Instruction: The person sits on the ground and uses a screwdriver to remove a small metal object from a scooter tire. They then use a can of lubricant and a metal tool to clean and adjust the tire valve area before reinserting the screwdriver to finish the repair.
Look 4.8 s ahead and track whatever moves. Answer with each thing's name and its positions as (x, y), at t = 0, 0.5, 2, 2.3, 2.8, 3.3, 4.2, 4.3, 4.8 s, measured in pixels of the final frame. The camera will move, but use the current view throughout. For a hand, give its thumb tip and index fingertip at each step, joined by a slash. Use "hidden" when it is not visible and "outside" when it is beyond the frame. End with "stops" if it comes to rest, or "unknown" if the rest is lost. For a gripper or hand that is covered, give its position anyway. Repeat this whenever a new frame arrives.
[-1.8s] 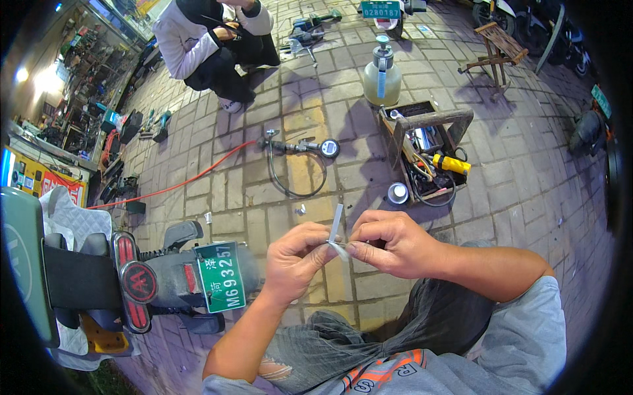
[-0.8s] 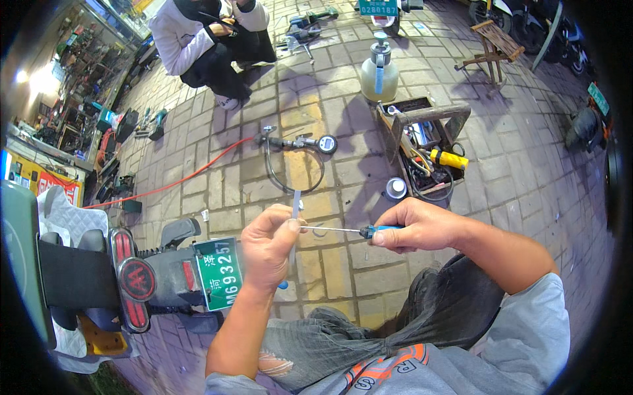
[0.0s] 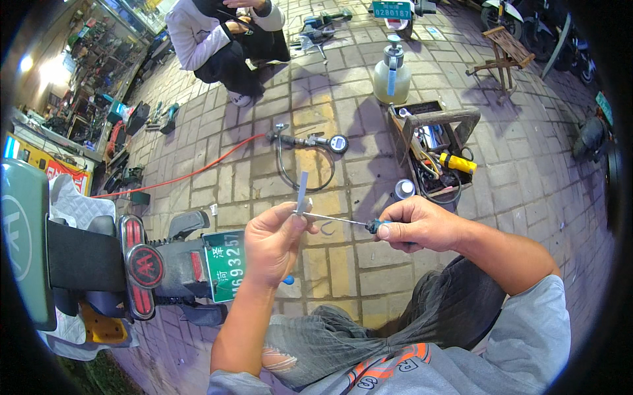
blue-handled plug insertion needle: (373, 226) (386, 206) (433, 218) (429, 214) (424, 214) (423, 214) (426, 214) (428, 213) (434, 210)
gray rubber tire plug strip: (301, 202) (323, 177) (420, 184) (416, 178) (407, 180) (408, 181) (414, 179) (416, 178) (419, 174)
glue can cap with brush applicator: (407, 187) (407, 187) (390, 185) (390, 183) (394, 178) (397, 177) (388, 183) stops
left hand: (296, 219)/(302, 206) (320, 186)/(326, 182) (396, 191)/(385, 180) (395, 189)/(384, 178) (401, 184)/(388, 173) (404, 184)/(391, 174) (392, 188)/(383, 180) stops
right hand: (379, 230)/(385, 243) (393, 206)/(393, 228) (431, 224)/(433, 224) (427, 220)/(431, 218) (423, 220)/(427, 218) (423, 221)/(426, 219) (426, 219)/(425, 222) (428, 217)/(425, 223) (434, 213)/(432, 216)

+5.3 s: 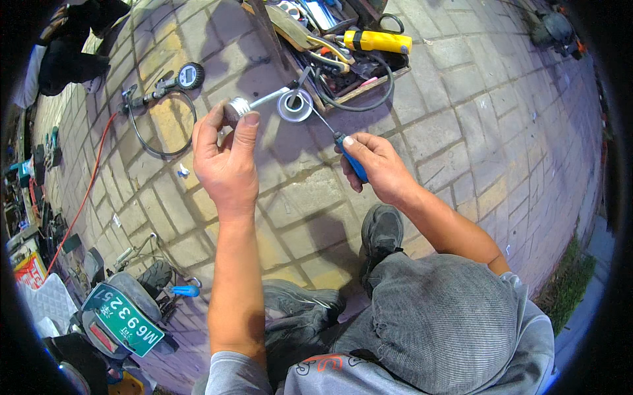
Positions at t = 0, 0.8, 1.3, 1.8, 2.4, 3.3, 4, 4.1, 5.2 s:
blue-handled plug insertion needle: (339, 139) (337, 139) (337, 139) (341, 137) (346, 138) (375, 126) (336, 155) (314, 172) (200, 270)
gray rubber tire plug strip: (299, 86) (295, 88) (299, 85) (303, 80) (305, 81) (331, 67) (284, 87) (262, 115) (169, 228)
glue can cap with brush applicator: (239, 109) (248, 106) (247, 111) (241, 114) (236, 111) (294, 102) (297, 102) (297, 102) hidden
left hand: (249, 116)/(233, 104) (266, 114)/(240, 103) (263, 119)/(238, 108) (253, 120)/(235, 110) (243, 119)/(228, 109) (298, 111)/(279, 95) (303, 304)/(301, 279) (286, 343)/(283, 325) (171, 291)/(185, 278)
right hand: (346, 139)/(345, 160) (341, 144)/(341, 157) (341, 143)/(341, 157) (350, 135)/(340, 156) (359, 129)/(341, 156) (389, 119)/(367, 145) (344, 155)/(336, 170) (323, 173)/(320, 183) (191, 286)/(202, 289)

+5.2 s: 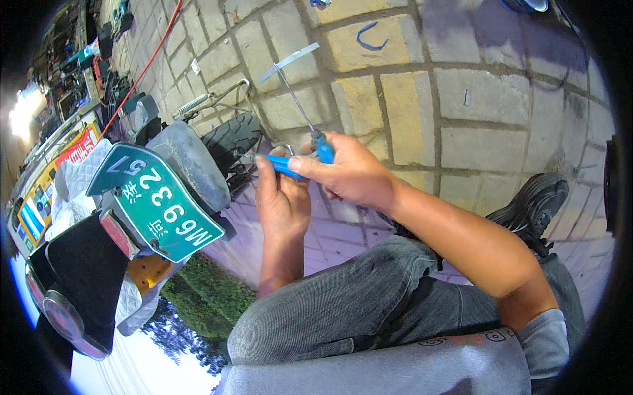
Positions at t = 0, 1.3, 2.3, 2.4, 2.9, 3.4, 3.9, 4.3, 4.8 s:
blue-handled plug insertion needle: (318, 138) (313, 172) (294, 168) (292, 167) (272, 163) (270, 158) (259, 156) (251, 152) (251, 152)
gray rubber tire plug strip: (285, 62) (258, 154) (242, 151) stops
blue-handled tire reamer: (278, 164) (399, 112) stops
left hand: (253, 162)/(282, 146) (211, 183)/(216, 168) (210, 183)/(212, 166) (212, 184)/(212, 166) (213, 185)/(210, 168) (213, 183)/(210, 166) (214, 182)/(212, 166) (213, 183)/(209, 166) (208, 183)/(216, 167)
right hand: (295, 161)/(309, 169) (315, 177)/(332, 177) (303, 179)/(315, 175) (304, 176)/(311, 174) (280, 167)/(300, 180) (270, 167)/(290, 165) (258, 166)/(272, 160) (255, 164)/(272, 159) (253, 165)/(268, 154)

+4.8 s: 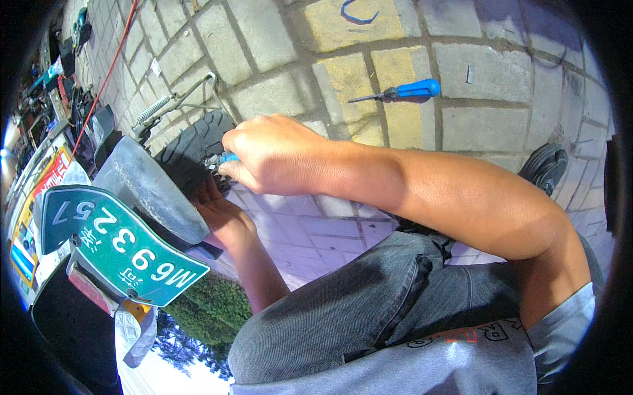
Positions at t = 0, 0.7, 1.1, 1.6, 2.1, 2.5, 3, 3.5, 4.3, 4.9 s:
blue-handled plug insertion needle: (226, 158) (253, 159) (280, 163) (284, 164) (286, 164) (290, 163) (287, 166) (285, 171) (286, 171) (291, 173)
left hand: (182, 201)/(189, 180) (186, 196)/(188, 179) (185, 192)/(181, 177) (198, 185)/(181, 178) (199, 186)/(180, 180) (202, 184)/(181, 178) (194, 186)/(183, 178) (212, 164)/(196, 163) (213, 160)/(197, 160) (214, 158)/(192, 162)
right hand: (231, 174)/(246, 158) (260, 173)/(277, 163) (285, 173)/(296, 169) (292, 178)/(307, 170) (296, 177)/(302, 168) (301, 175)/(313, 169) (296, 178)/(310, 171) (295, 184)/(312, 175) (297, 183)/(309, 174) (297, 186)/(300, 175)

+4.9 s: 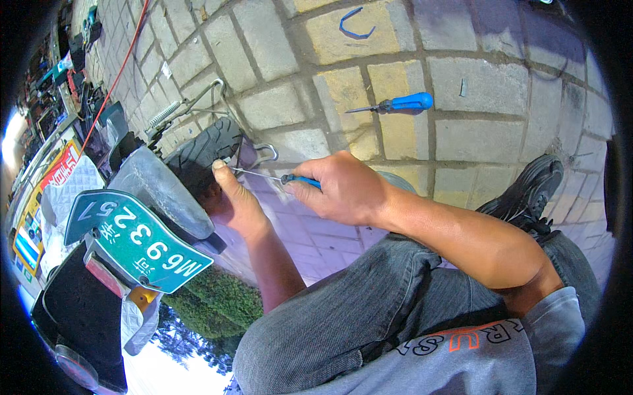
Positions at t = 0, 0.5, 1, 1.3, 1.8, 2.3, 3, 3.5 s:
blue-handled plug insertion needle: (288, 179) (288, 185) (291, 189) (293, 193) (297, 194) (300, 196) (291, 181) (286, 185)
left hand: (220, 162)/(200, 164) (220, 163)/(205, 165) (220, 162)/(200, 164) (220, 162)/(201, 164) (219, 163)/(201, 162) (219, 164)/(200, 160) (220, 164)/(203, 161) (222, 176)/(207, 176)
right hand: (293, 191)/(297, 180) (297, 195)/(302, 185) (297, 200)/(311, 195) (299, 202)/(312, 199) (303, 205)/(315, 198) (306, 208)/(319, 202) (295, 188)/(299, 179) (293, 185)/(300, 177)

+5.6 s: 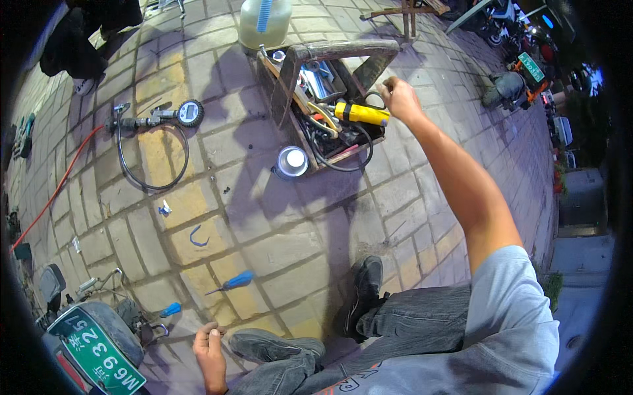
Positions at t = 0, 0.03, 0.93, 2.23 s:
blue-handled plug insertion needle: (167, 312) (167, 312) (167, 312) (180, 325)
black-handled scissors: (375, 99) (375, 100) (283, 213) (217, 290)
left hand: (213, 331)/(216, 326) (213, 332)/(216, 326) (204, 317)/(219, 285) (173, 323)/(176, 313)
right hand: (373, 94)/(380, 95) (372, 92)/(380, 96) (337, 188)/(306, 206) (208, 299)/(206, 295)

